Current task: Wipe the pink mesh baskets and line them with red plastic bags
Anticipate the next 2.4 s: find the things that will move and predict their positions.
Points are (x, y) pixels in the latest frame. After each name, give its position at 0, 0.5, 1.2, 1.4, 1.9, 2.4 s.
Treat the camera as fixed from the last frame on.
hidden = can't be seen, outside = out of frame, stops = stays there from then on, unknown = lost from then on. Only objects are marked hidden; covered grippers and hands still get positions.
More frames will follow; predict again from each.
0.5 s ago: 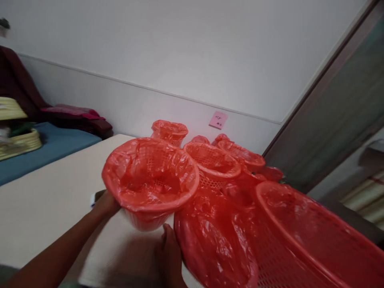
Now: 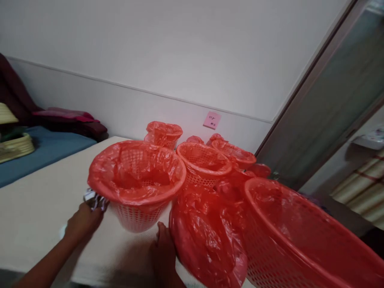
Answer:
black and white patterned cloth: hidden (96, 217) outside stops

